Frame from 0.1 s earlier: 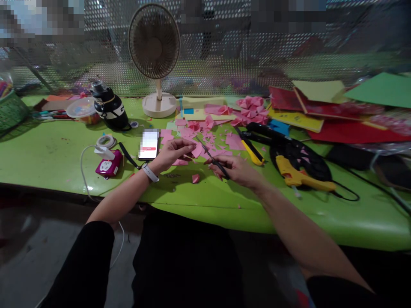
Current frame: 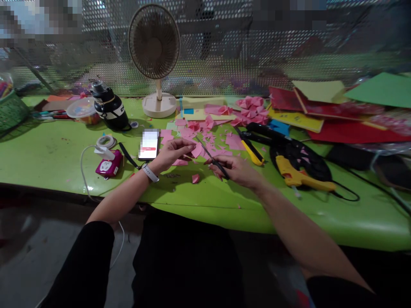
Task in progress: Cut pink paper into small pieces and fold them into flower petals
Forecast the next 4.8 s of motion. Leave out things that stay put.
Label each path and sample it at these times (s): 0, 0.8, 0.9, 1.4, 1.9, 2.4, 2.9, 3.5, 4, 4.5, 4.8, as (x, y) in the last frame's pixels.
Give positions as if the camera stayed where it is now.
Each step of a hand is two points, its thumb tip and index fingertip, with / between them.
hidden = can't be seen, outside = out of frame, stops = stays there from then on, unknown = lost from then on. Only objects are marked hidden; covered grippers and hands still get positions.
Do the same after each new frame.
black-handled scissors: (213, 160) (225, 151) (225, 151) (223, 154) (216, 149) stops
folded pink paper petal: (196, 149) (198, 146) (199, 146) (196, 148) (199, 154) (203, 156) (202, 155) (194, 150) (202, 158) stops
folded pink paper petal: (195, 179) (195, 179) (195, 179) (195, 179) (195, 179) (195, 179) (195, 179) (195, 180) (206, 157) stops
left hand: (195, 148)/(195, 147) (193, 147)/(194, 144) (195, 148)/(194, 143) (193, 148)/(193, 142) (199, 154)/(198, 153) (204, 160)/(203, 160) (200, 152)/(197, 157) (196, 146)/(195, 147) (204, 158)/(205, 159) (208, 163)/(208, 161) (206, 163)/(207, 160)
right hand: (207, 169)/(204, 167) (223, 155)/(226, 152) (223, 155)/(227, 152) (222, 159)/(226, 154) (210, 161)/(205, 154) (209, 161)/(206, 163) (210, 157)/(210, 158) (195, 181)/(192, 182) (204, 162)/(205, 161) (206, 161)/(208, 163) (207, 159)/(210, 163)

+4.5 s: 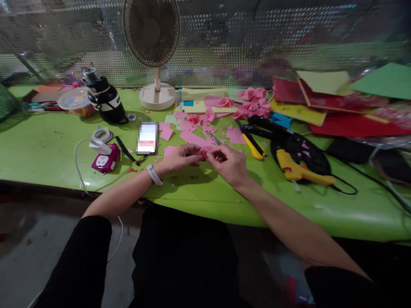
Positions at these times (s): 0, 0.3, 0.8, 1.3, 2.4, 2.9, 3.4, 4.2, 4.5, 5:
left hand: (208, 157)/(208, 155) (206, 157)/(207, 154) (204, 154)/(207, 151) (205, 155)/(210, 153) (206, 156)/(210, 153) (205, 155)/(207, 153) (206, 154)/(202, 158) (205, 153)/(202, 156) (204, 153)/(201, 155) (202, 152)/(200, 152)
right hand: (205, 155)/(208, 157) (207, 153)/(209, 157) (210, 149)/(214, 151) (211, 149)/(215, 153) (209, 149)/(214, 152) (208, 151)/(212, 151) stops

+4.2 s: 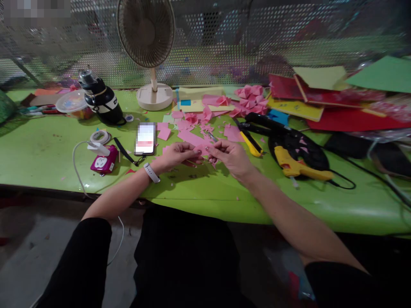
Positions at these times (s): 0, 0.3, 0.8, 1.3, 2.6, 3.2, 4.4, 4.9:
black stapler: (261, 124) (261, 124) (261, 124) (259, 123) (213, 166) (221, 166) (217, 164) (217, 164)
folded pink paper petal: (204, 151) (203, 151) (203, 149) (188, 143) (193, 157) (198, 162) stops
left hand: (202, 152)/(200, 155) (202, 152)/(199, 154) (199, 151)/(197, 151) (190, 145)/(189, 145) (193, 159)/(190, 160) (199, 165)/(195, 163) stops
right hand: (205, 151)/(208, 152) (206, 150)/(209, 152) (206, 149)/(208, 150) (256, 124)/(256, 115) (212, 168)/(203, 156) (199, 144)/(196, 139) (186, 142)/(185, 135) (186, 142)/(186, 138)

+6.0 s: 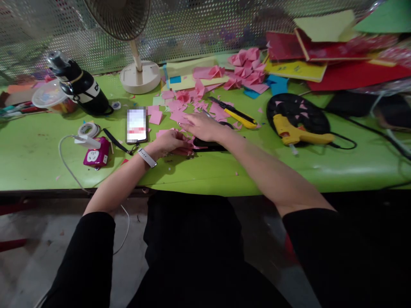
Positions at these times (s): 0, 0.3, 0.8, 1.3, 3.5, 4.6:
black stapler: (212, 143) (212, 142) (212, 143) (212, 143) (210, 143) (232, 79)
folded pink paper petal: (192, 144) (192, 143) (192, 144) (192, 144) (187, 112) (189, 127)
left hand: (194, 147)/(191, 146) (195, 147)/(190, 146) (195, 147)/(190, 145) (194, 147)/(191, 145) (186, 106)/(188, 104) (193, 130)/(189, 134)
right hand: (178, 126)/(179, 121) (178, 126)/(179, 121) (177, 125)/(179, 123) (178, 127)/(179, 123) (184, 115)/(184, 121) (208, 108)/(199, 98)

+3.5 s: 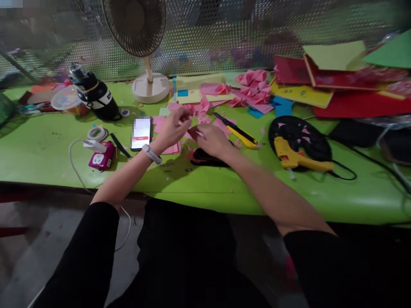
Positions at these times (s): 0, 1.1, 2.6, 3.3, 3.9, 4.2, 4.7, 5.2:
black stapler: (209, 158) (234, 102) (238, 114) stops
folded pink paper petal: (190, 127) (191, 141) (195, 141) (195, 141) (195, 140) (195, 139) (195, 140) (195, 143)
left hand: (190, 121)/(193, 120) (195, 145)/(190, 147) (194, 141)/(191, 143) (194, 141)/(191, 144) (194, 140)/(191, 142) (194, 138)/(191, 141) (194, 138)/(190, 141) (196, 140)/(192, 144)
right hand: (188, 130)/(188, 134) (210, 126)/(203, 115) (198, 144)/(193, 138) (197, 144)/(192, 138) (197, 146)/(191, 137) (197, 146)/(191, 136) (197, 145)/(191, 136) (195, 147)/(190, 139)

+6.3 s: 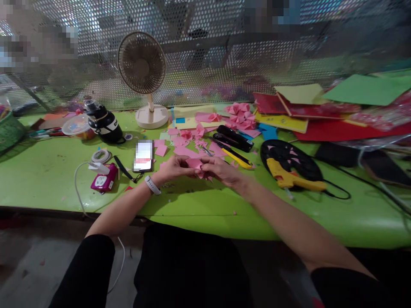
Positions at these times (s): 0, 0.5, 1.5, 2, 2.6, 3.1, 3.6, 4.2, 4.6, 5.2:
left hand: (201, 173)/(198, 171) (200, 169)/(198, 170) (198, 164)/(194, 170) (197, 160)/(193, 170) (193, 162)/(197, 155) (191, 160)/(197, 155) (192, 160)/(196, 155) stops
right hand: (198, 171)/(195, 167) (200, 169)/(195, 166) (198, 159)/(203, 168) (202, 160)/(199, 159) (202, 158)/(202, 158) (201, 159)/(205, 151) (201, 160)/(201, 158) (199, 164)/(201, 162) (200, 162)/(196, 162) (200, 161)/(195, 159)

